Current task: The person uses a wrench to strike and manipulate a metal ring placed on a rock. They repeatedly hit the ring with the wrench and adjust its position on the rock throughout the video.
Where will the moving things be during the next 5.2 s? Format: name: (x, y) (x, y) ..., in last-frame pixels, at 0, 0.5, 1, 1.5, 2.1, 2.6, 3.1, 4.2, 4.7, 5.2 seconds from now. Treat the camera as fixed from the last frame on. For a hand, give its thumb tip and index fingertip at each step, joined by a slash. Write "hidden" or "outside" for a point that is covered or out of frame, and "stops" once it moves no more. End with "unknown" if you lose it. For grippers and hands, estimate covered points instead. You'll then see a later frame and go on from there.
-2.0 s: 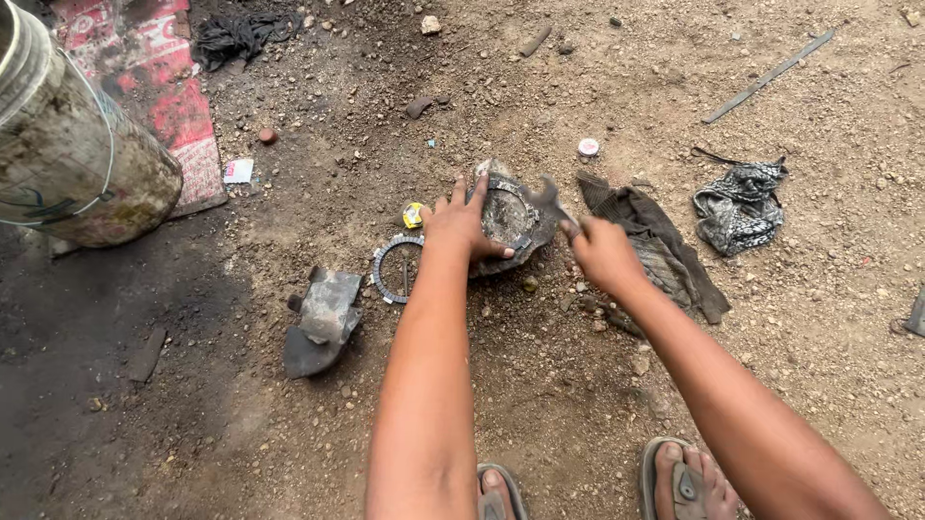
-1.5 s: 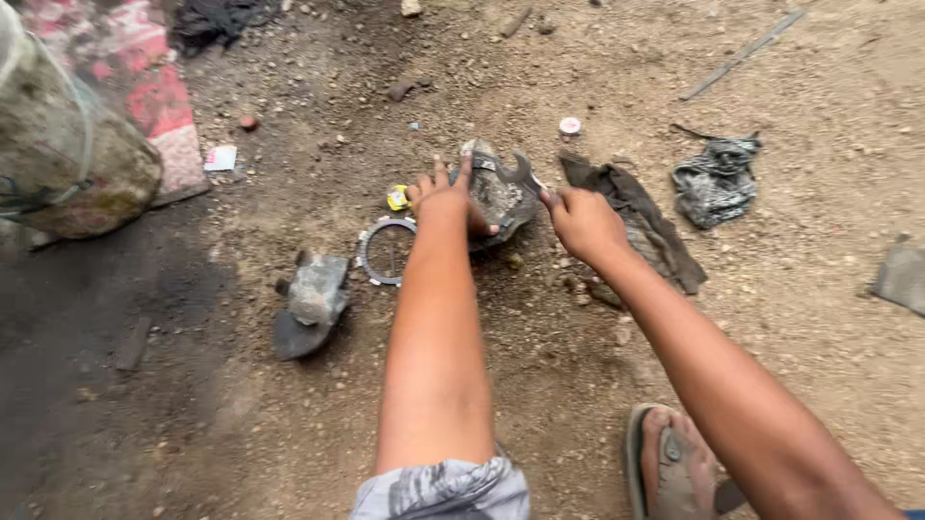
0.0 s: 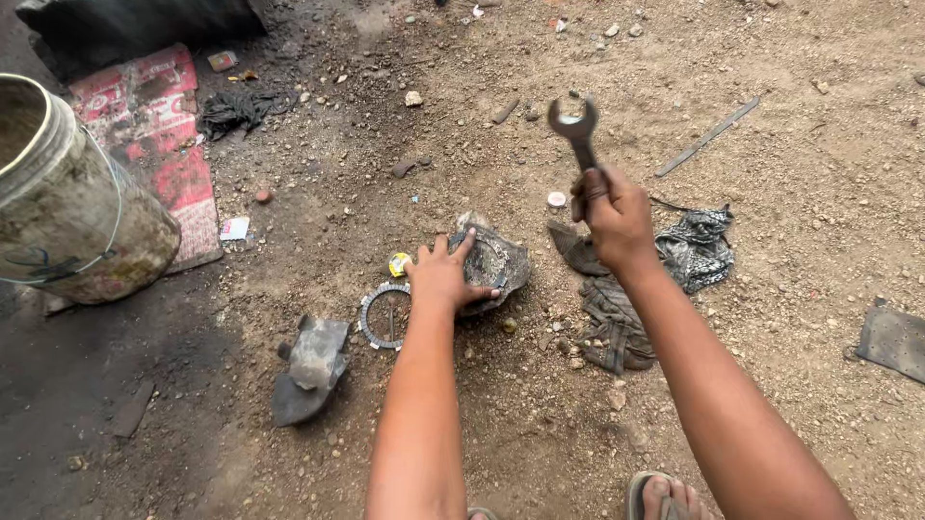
open-ended steel wrench: (587, 159) (588, 175) (536, 273) (534, 279) (528, 261) (530, 221) (532, 261) (527, 261) (493, 218) (542, 209)
toothed metal ring: (481, 263) (476, 258) (474, 258) (476, 258) (473, 257) (480, 244) (472, 254) (459, 259) (461, 250) (456, 259)
left hand: (494, 303)/(470, 237) (497, 298)/(470, 229) (494, 297)/(468, 226) (493, 297)/(468, 227) (491, 293)/(462, 222) (497, 289)/(468, 219) (493, 296)/(461, 226) (484, 289)/(453, 222) (487, 292)/(459, 228) (487, 297)/(459, 229)
right hand: (582, 191)/(573, 209) (570, 189)/(566, 217) (538, 279)/(557, 299) (534, 266)/(540, 286) (531, 260)/(544, 273) (536, 234)/(543, 246) (538, 271)/(544, 287) (529, 261)/(544, 275) (510, 232)/(521, 242) (555, 223)/(569, 239)

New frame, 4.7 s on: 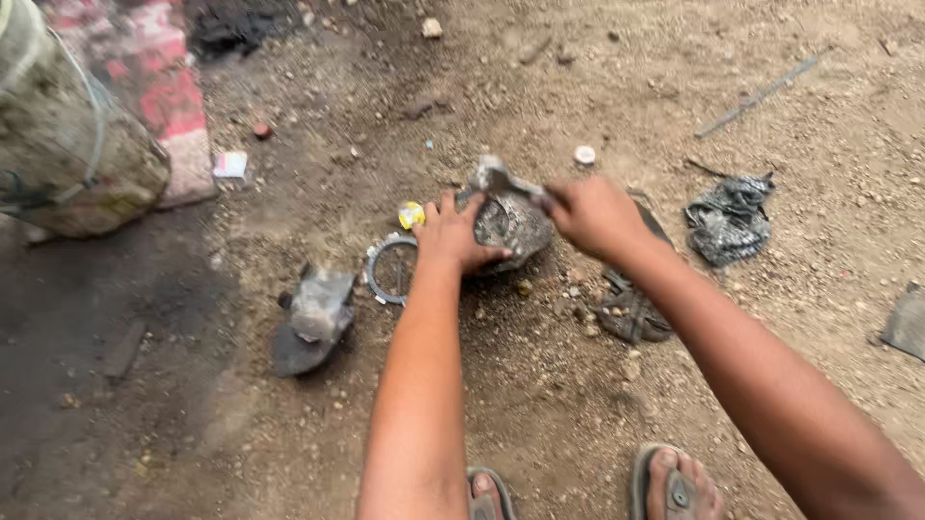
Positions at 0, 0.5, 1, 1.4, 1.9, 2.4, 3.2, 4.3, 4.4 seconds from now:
open-ended steel wrench: (532, 192) (584, 185) (592, 161) (567, 189) (584, 192) (629, 160) (603, 234) (599, 247) (619, 270)
toothed metal ring: (488, 222) (483, 232) (486, 235) (483, 232) (488, 241) (487, 233) (487, 235) (476, 239) (497, 240)
left hand: (513, 270)/(487, 198) (513, 275)/(488, 199) (513, 273)/(489, 199) (517, 274)/(491, 199) (514, 280)/(490, 206) (515, 275)/(489, 201) (524, 259)/(468, 192) (435, 229)/(440, 224) (456, 226)/(464, 223)
right hand: (546, 208)/(556, 219) (597, 202)/(609, 220) (588, 186)/(592, 210) (578, 208)/(591, 230) (580, 203)/(591, 224) (603, 175)/(599, 205) (591, 231)/(595, 254) (578, 230)/(580, 235) (566, 207)/(548, 219)

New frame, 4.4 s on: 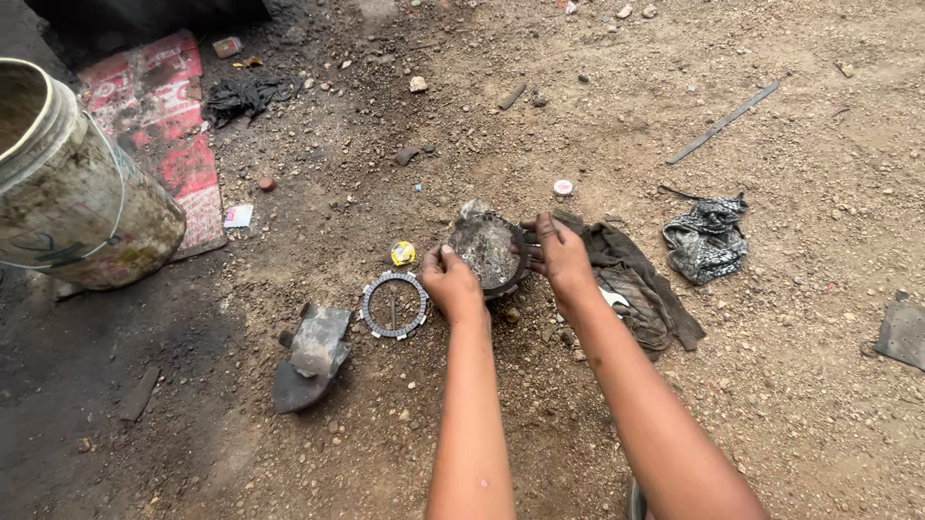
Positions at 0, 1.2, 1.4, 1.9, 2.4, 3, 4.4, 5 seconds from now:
toothed metal ring: (484, 257) (536, 278) (537, 278) (540, 283) (541, 289) (410, 265) (351, 303) (351, 303)
toothed metal ring: (395, 303) (395, 303) (395, 303) (395, 303) (395, 303) (395, 303) (463, 249) (494, 244)
left hand: (445, 245)/(453, 242) (520, 231)/(522, 232) (524, 232)/(524, 232) (531, 239)/(531, 239) (522, 247)/(522, 247) (397, 306)/(377, 297) (412, 235)/(421, 243) (516, 267)/(520, 255)
right hand: (546, 222)/(531, 235) (550, 225)/(547, 237) (550, 227)/(552, 241) (552, 236)/(557, 247) (543, 241)/(551, 244) (613, 228)/(605, 228) (594, 243)/(585, 248) (593, 269)/(599, 271)

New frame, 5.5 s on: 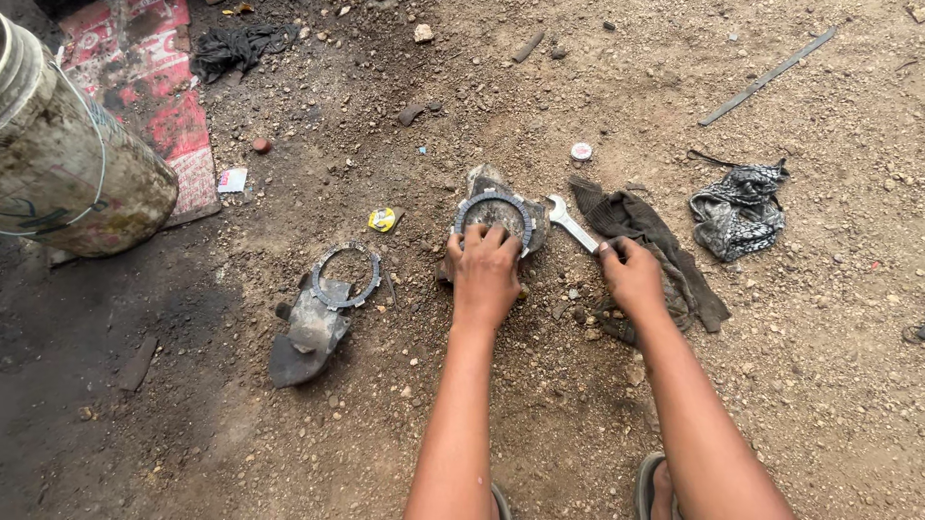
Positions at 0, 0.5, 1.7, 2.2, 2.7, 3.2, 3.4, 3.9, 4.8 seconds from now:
open-ended steel wrench: (584, 237) (587, 242) (634, 199) (578, 243) (574, 210) (598, 145) (559, 216) (612, 167) (566, 179)
toothed metal ring: (494, 224) (497, 228) (501, 210) (508, 209) (502, 208) stops
left hand: (509, 260)/(516, 245) (529, 257)/(453, 198) (525, 256)/(481, 176) (521, 260)/(504, 171) (517, 254)/(503, 168) (515, 254)/(497, 171) stops
right hand: (603, 245)/(606, 248) (602, 270)/(618, 256) (632, 219)/(630, 220) (602, 264)/(595, 260) (581, 219)/(590, 223) (583, 155)/(579, 176) (565, 219)/(582, 222) (609, 175)/(609, 204) (567, 193)/(571, 218)

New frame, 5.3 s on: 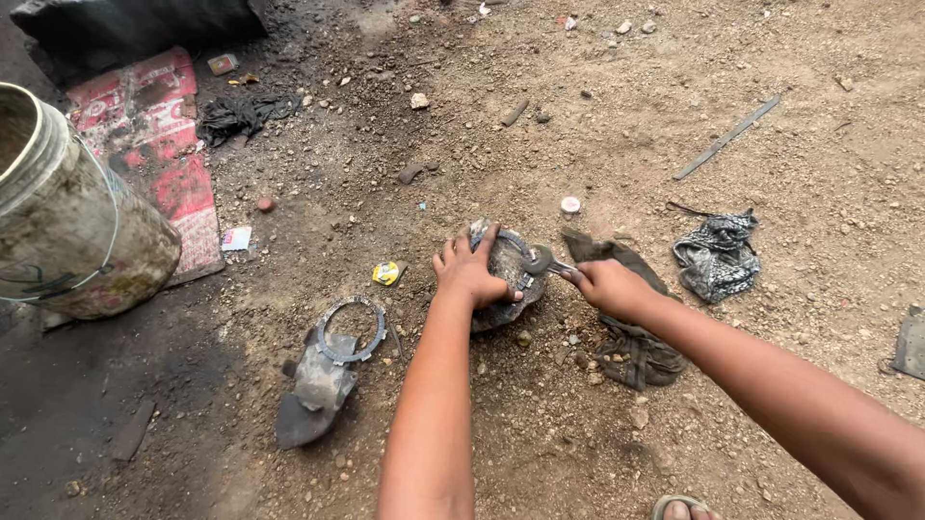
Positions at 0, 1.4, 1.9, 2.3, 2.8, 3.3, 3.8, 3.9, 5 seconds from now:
open-ended steel wrench: (569, 273) (562, 268) (571, 220) (587, 209) (563, 243) (567, 255) (595, 208) (588, 215) (577, 245)
right hand: (573, 261)/(579, 272) (562, 264)/(578, 273) (568, 229)/(578, 244) (570, 222)/(578, 243) (564, 247)/(581, 255) (563, 259)/(582, 267) (579, 232)/(582, 240) (581, 233)/(580, 236) (571, 247)/(580, 252)

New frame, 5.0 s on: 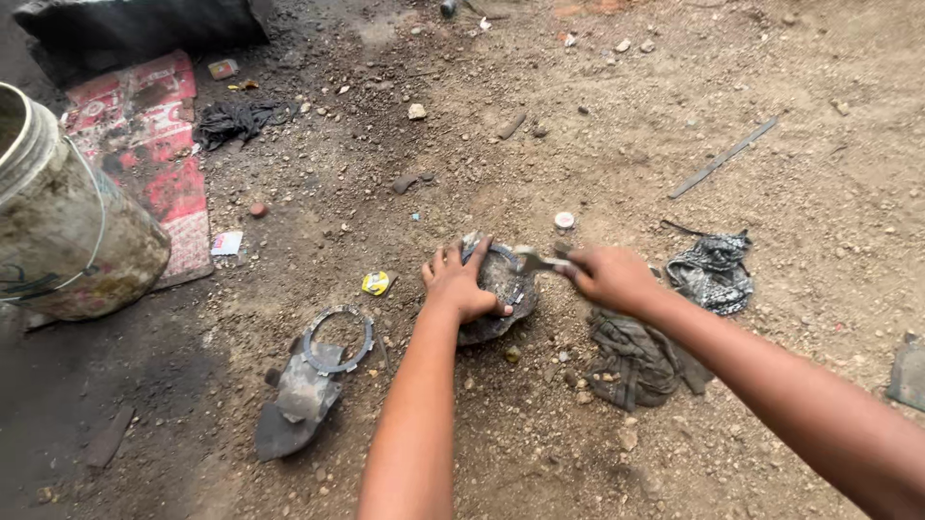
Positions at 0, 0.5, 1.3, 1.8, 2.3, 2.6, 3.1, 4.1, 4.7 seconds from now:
open-ended steel wrench: (564, 266) (560, 275) (559, 221) (548, 279) (557, 281) (556, 275) (582, 248) (587, 213) (595, 298)
right hand: (557, 267)/(567, 273) (550, 279)/(570, 285) (559, 244)/(568, 259) (556, 273)/(564, 284) (558, 258)/(568, 279) (555, 277)/(576, 283) (568, 257)/(580, 273) (561, 253)/(576, 267) (610, 282)/(612, 269)

